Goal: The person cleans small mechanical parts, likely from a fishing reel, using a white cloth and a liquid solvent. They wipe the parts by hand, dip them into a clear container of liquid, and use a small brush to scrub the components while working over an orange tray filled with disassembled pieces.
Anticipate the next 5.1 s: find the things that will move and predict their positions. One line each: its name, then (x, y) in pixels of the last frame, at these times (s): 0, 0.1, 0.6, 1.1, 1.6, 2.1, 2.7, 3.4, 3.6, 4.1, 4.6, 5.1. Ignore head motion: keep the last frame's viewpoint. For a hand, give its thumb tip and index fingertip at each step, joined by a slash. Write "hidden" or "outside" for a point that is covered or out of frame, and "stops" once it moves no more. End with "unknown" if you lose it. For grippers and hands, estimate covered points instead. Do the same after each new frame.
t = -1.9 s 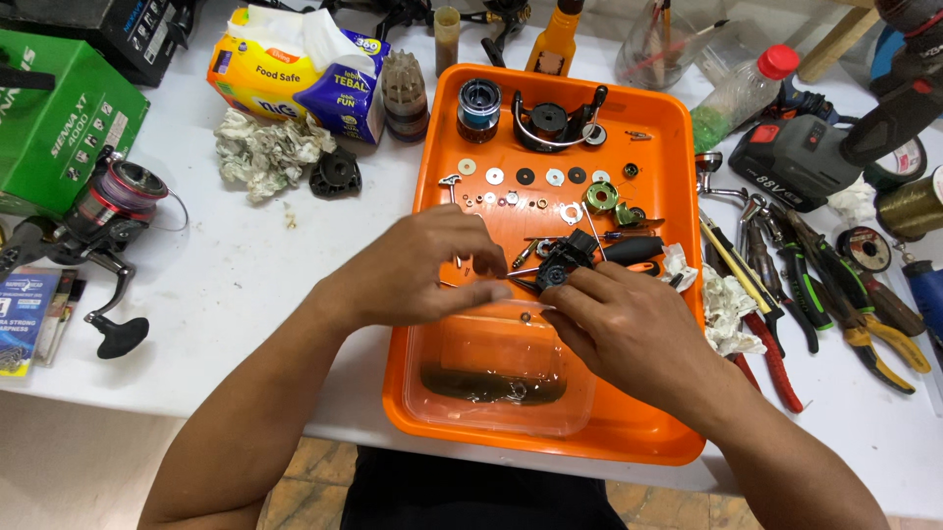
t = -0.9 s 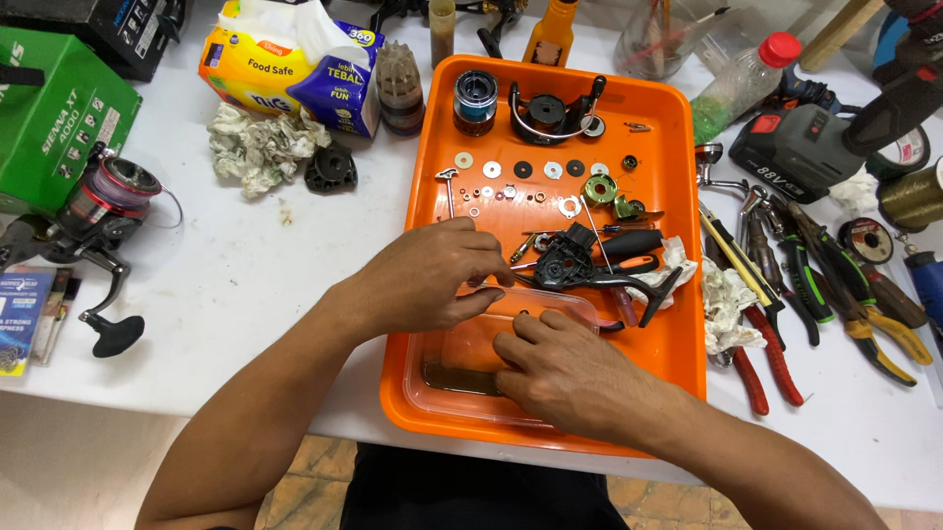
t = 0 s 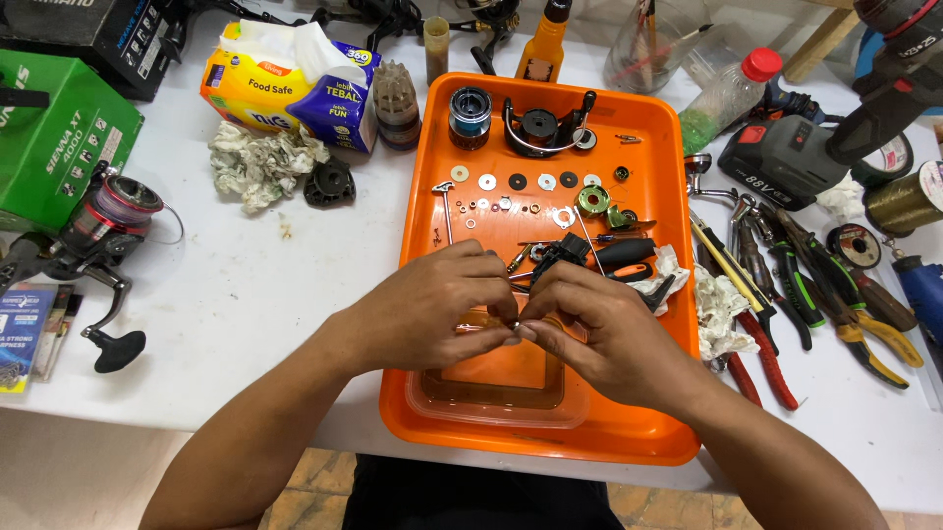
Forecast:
small metal ball bearing: (517, 330) (518, 329) (501, 336) (504, 331) (505, 335) (506, 338) (501, 335) (492, 395) (492, 395) hidden hidden hidden
left hand: (514, 335)/(504, 326) (512, 332)/(502, 328) (499, 341)/(500, 335) (493, 340)/(501, 328) (503, 349)/(518, 326) (500, 348)/(504, 337) (495, 346)/(498, 334) (497, 370)/(499, 342) (473, 328)/(484, 295) (466, 291)/(485, 283) (479, 299)/(504, 279) (477, 308)/(493, 288)
right hand: (524, 324)/(525, 325) (522, 326)/(528, 325) (568, 376)/(541, 367) (574, 400)/(535, 369) (572, 395)/(542, 386) (569, 406)/(562, 395) (575, 418)/(588, 392) (563, 384)/(571, 376) (541, 378)/(548, 376) (494, 395)/(512, 390) (488, 389)/(493, 396) (495, 396)/(498, 394)

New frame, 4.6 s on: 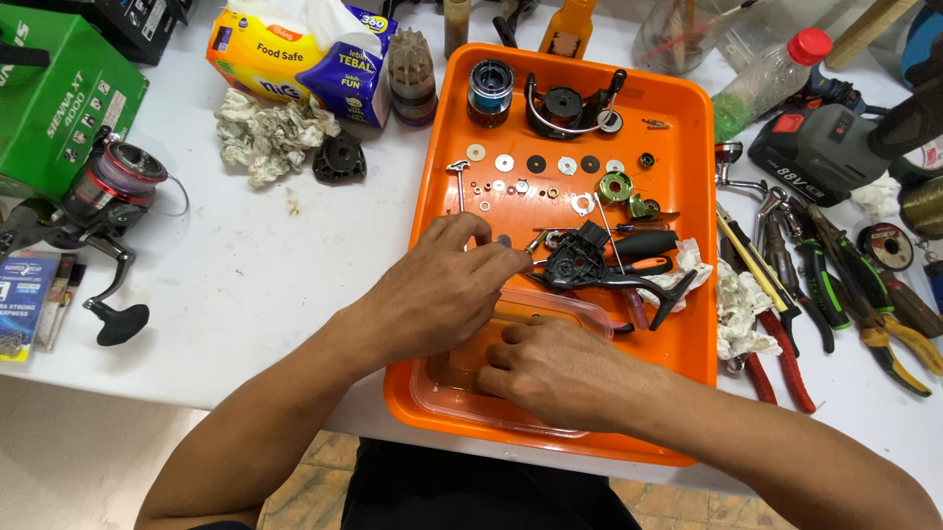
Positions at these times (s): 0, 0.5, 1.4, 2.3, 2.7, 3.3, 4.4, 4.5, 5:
small metal ball bearing: hidden hidden (529, 340) (510, 336) (508, 332) hidden (510, 331) stops
left hand: (493, 285)/(520, 266) (490, 295)/(508, 275) (519, 346)/(522, 335) (509, 346)/(514, 335) (497, 342)/(509, 331) (502, 352)/(511, 330) (496, 341)/(507, 330) (500, 348)/(516, 333) (495, 351)/(509, 336)
right hand: (498, 378)/(503, 385) (505, 385)/(508, 383) (539, 345)/(537, 339) (567, 430)/(558, 386) (571, 440)/(595, 404) (565, 438)/(588, 401) (577, 463)/(621, 412) (561, 464)/(600, 405) (573, 470)/(611, 414)

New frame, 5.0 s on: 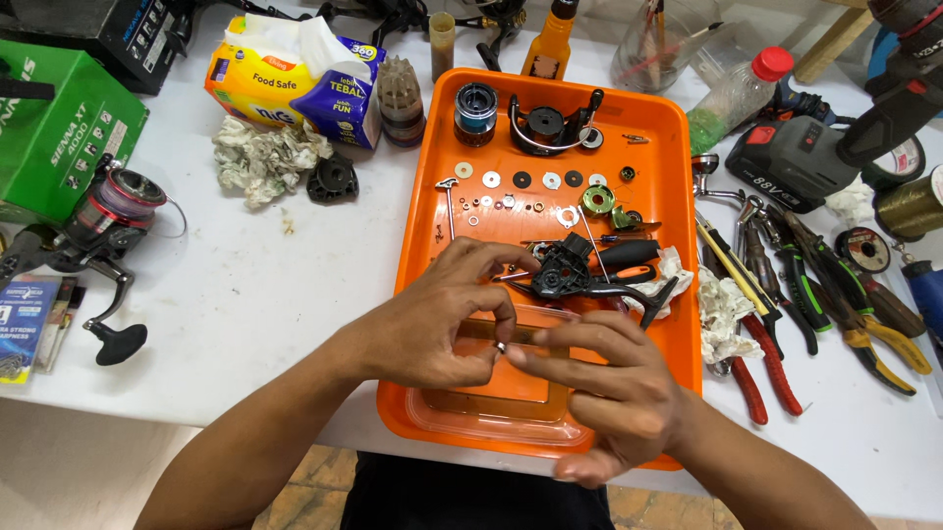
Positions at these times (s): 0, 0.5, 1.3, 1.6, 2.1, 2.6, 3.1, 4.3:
small metal ball bearing: (501, 347) (501, 346) (497, 342) (494, 339) hidden hidden hidden (519, 342)
left hand: (485, 361)/(498, 346) (485, 359)/(498, 346) (484, 355)/(494, 339) (482, 344)/(494, 330) (487, 336)/(528, 326) (496, 322)/(488, 321) (495, 317)/(485, 317) (510, 345)/(515, 342)
right hand: (559, 473)/(598, 419) (563, 471)/(586, 411) (584, 463)/(612, 407) (574, 441)/(604, 398) (563, 424)/(588, 390) (555, 424)/(580, 388) (549, 408)/(572, 378) (539, 360)/(543, 346)

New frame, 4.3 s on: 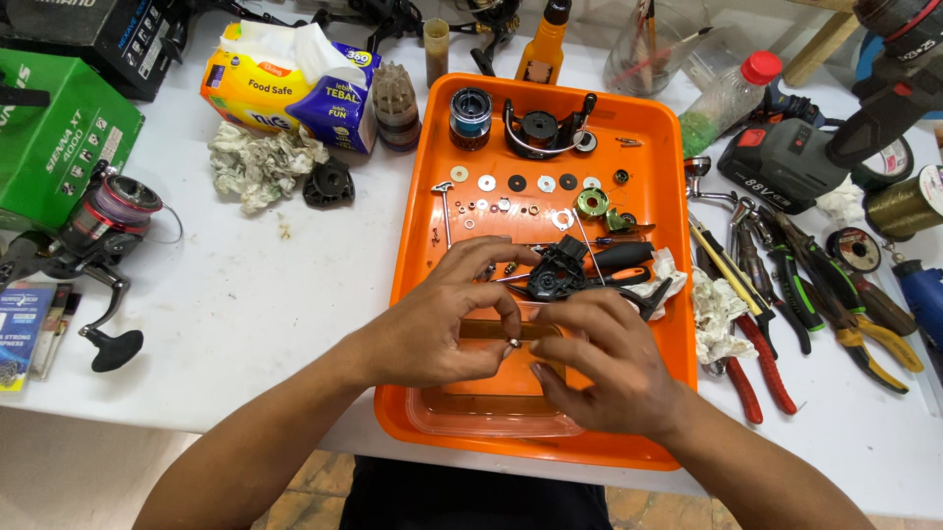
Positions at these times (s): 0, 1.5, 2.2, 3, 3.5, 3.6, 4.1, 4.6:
left hand: (505, 346)/(510, 343) (490, 362)/(500, 351) (482, 334)/(487, 326) (492, 320)/(476, 328) (496, 332)/(496, 323) (499, 332)/(496, 325) (496, 357)/(503, 349) (504, 352)/(512, 335)
right hand: (533, 361)/(537, 347) (585, 447)/(551, 387) (580, 424)/(570, 376) (567, 428)/(563, 377) (523, 367)/(529, 349) (533, 362)/(535, 351) (558, 418)/(538, 371) (548, 452)/(505, 366)

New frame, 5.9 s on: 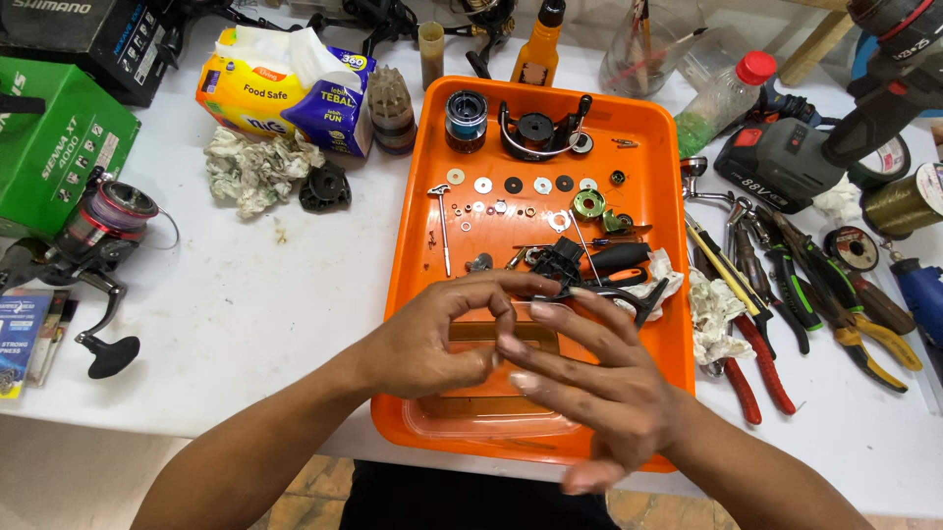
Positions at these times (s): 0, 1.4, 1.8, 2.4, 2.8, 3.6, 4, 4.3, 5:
small metal ball bearing: hidden (503, 338) (491, 321) (500, 328) (490, 325) hidden hidden hidden hidden
left hand: (495, 354)/(501, 344) (493, 343)/(496, 335) (480, 331)/(485, 323) (493, 338)/(494, 332) (481, 327)/(485, 318) (492, 325)/(496, 326) (483, 326)/(482, 326) (476, 327)/(476, 324) (465, 318)/(461, 320)
right hand: (568, 492)/(516, 383) (578, 473)/(528, 369) (617, 478)/(542, 368) (597, 491)/(533, 368) (602, 463)/(541, 356) (579, 442)/(536, 348) (569, 432)/(532, 342) stops

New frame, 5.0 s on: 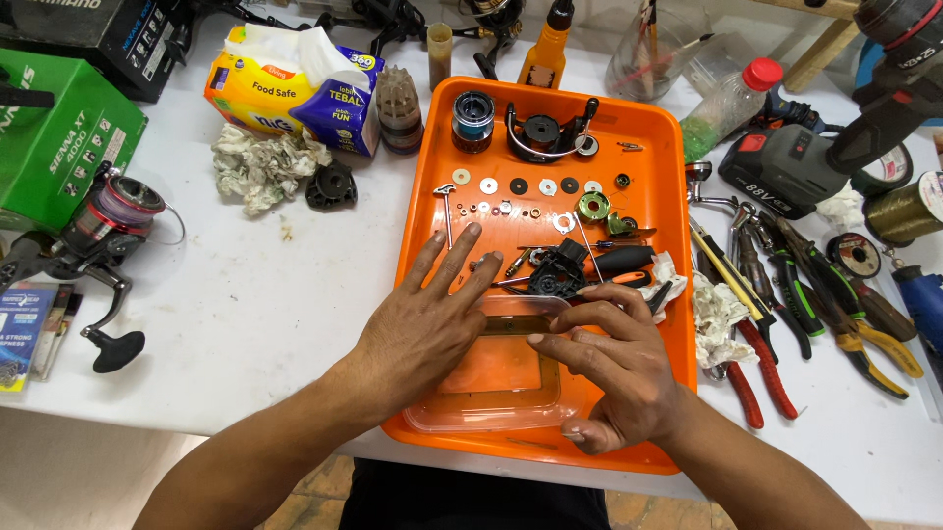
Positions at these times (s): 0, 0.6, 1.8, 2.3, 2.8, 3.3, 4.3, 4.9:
small metal ball bearing: hidden hidden (530, 339) hidden hidden hidden (508, 328) (506, 325)
left hand: (469, 319)/(464, 320) (465, 320)/(472, 310) (524, 341)/(528, 336) (491, 330)/(498, 321) (501, 341)/(506, 332) (499, 343)/(504, 336) (497, 339)/(503, 331) (494, 335)/(500, 325)
right hand: (571, 429)/(535, 342) (561, 418)/(532, 338) (537, 335)/(540, 335) (533, 416)/(506, 354) (537, 462)/(500, 366) (550, 471)/(505, 367) (628, 463)/(550, 363) (618, 462)/(545, 365)

